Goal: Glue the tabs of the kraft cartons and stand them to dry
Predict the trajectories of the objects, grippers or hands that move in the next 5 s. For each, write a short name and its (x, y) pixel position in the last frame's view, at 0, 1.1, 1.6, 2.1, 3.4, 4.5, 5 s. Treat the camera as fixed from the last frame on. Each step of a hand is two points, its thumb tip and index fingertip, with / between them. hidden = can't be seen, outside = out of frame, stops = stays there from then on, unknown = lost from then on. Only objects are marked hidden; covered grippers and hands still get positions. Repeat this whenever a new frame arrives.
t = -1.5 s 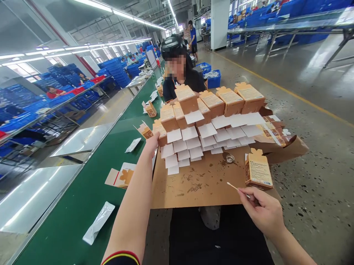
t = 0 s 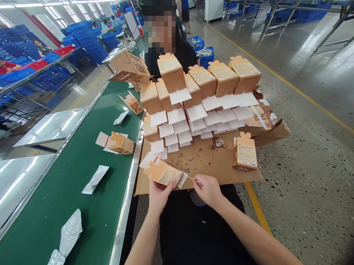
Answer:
glue swab: (192, 179) (203, 181) (213, 172) (225, 141) (198, 179) (211, 181) (220, 172)
kraft carton: (164, 173) (97, 186) (115, 116) stops
kraft carton: (150, 127) (150, 127) (150, 126) (136, 145) (167, 174) (96, 178) (90, 168)
left hand: (174, 179)/(162, 171) (123, 183)/(97, 190) (146, 128)/(147, 133) (136, 152)/(138, 150) (176, 181)/(159, 172) (120, 175)/(96, 182) (128, 160)/(122, 159)
right hand: (195, 179)/(194, 186) (206, 181)/(206, 187) (216, 174)/(215, 179) (230, 142)/(229, 146) (201, 180)/(199, 187) (213, 182)/(212, 188) (225, 174)/(224, 180)

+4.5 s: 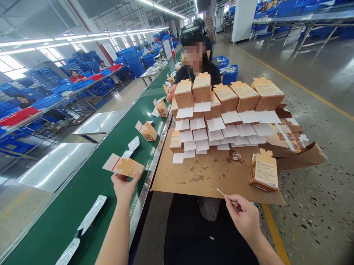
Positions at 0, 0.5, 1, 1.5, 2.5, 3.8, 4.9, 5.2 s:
glue swab: (223, 194) (235, 187) (242, 158) (237, 156) (201, 186) (217, 191) (242, 184) (242, 157)
kraft carton: (127, 167) (164, 109) stops
kraft carton: (176, 141) (176, 141) (171, 147) (166, 153) (178, 169) (128, 169) (153, 125) (153, 125)
kraft carton: (184, 94) (184, 94) (184, 94) (184, 94) (184, 94) (184, 94) (175, 86) (155, 140)
left hand: (139, 171)/(121, 172) (149, 158)/(144, 156) unknown
right hand: (225, 196)/(224, 203) (239, 190)/(238, 196) (248, 163)/(248, 168) (241, 158)/(239, 162) (205, 189)/(203, 196) (219, 192)/(219, 201) (248, 188)/(243, 193) (248, 160)/(246, 165)

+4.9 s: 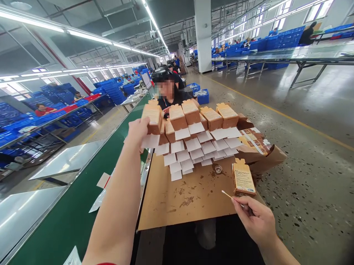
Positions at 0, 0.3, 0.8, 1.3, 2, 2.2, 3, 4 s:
glue swab: (228, 196) (224, 169) (222, 168) (189, 222) (209, 221) (208, 219) hidden (228, 171)
kraft carton: (153, 118) (137, 170) (165, 198) (166, 201) (172, 209) (145, 204) (134, 152) (134, 152)
left hand: (148, 112)/(147, 120) (132, 180)/(131, 165) (171, 206)/(163, 200) (174, 211)/(165, 203) (181, 220)/(169, 209) (158, 211)/(141, 208) (125, 180)/(104, 180) (123, 196)/(132, 180)
right hand: (234, 198)/(231, 205) (230, 170)/(230, 176) (224, 170)/(224, 176) (193, 221)/(193, 233) (213, 221)/(214, 235) (212, 219)/(213, 231) unknown

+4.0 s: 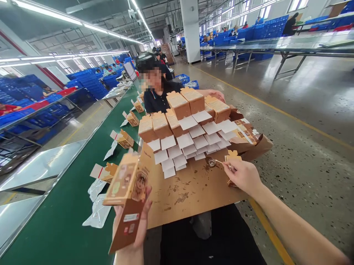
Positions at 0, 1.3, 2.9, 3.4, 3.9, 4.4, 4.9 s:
glue swab: (221, 163) (190, 206) hidden (221, 202) (223, 190) (215, 162) (187, 210)
kraft carton: (130, 188) (163, 201) (107, 188) (118, 161) stops
kraft carton: hidden hidden (143, 118) (143, 118) (125, 114) (152, 199) (159, 197)
left hand: (111, 202)/(121, 183) (173, 207)/(155, 200) (126, 189)/(101, 190) (107, 135)/(109, 137) (120, 120)/(121, 119) (160, 204)/(154, 196) (168, 201)/(159, 197)
right hand: (224, 165)/(224, 170) (194, 206)/(193, 216) unknown

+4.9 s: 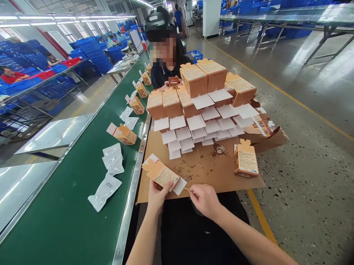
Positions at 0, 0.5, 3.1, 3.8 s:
glue swab: (188, 190) (199, 189) (230, 164) (218, 154)
kraft carton: (163, 175) (169, 182) (126, 109) (126, 109)
kraft carton: (155, 105) (155, 105) (126, 109) (161, 176)
left hand: (172, 180)/(163, 175) (180, 187)/(162, 180) (125, 126)/(128, 121) (168, 181)/(163, 174)
right hand: (193, 189)/(192, 197) (203, 189)/(202, 198) (234, 165)/(231, 170) (220, 158)/(218, 162)

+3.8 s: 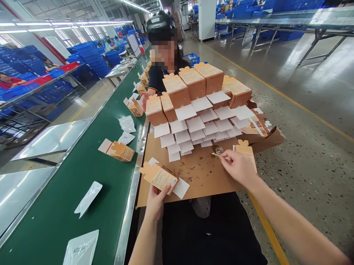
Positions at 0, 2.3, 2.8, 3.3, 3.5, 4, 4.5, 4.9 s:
glue swab: (217, 155) (212, 182) (213, 184) (212, 182) (211, 183) (220, 178) (221, 149) (188, 194)
kraft carton: (160, 179) (132, 135) stops
kraft carton: (155, 110) (155, 110) (152, 112) (136, 116) (133, 125) (129, 162) (164, 178) (165, 181)
left hand: (168, 183)/(162, 176) (133, 119)/(133, 122) (153, 108)/(151, 112) (134, 115)/(132, 114) (131, 122)/(130, 121) (129, 168)/(127, 158) (169, 184)/(160, 176) (170, 186)/(158, 176)
right hand: (219, 159)/(218, 163) (216, 183)/(214, 190) (217, 186)/(215, 191) (216, 184)/(213, 190) (215, 185)/(213, 191) (226, 179)/(223, 183) (224, 150)/(224, 155) (191, 195)/(190, 203)

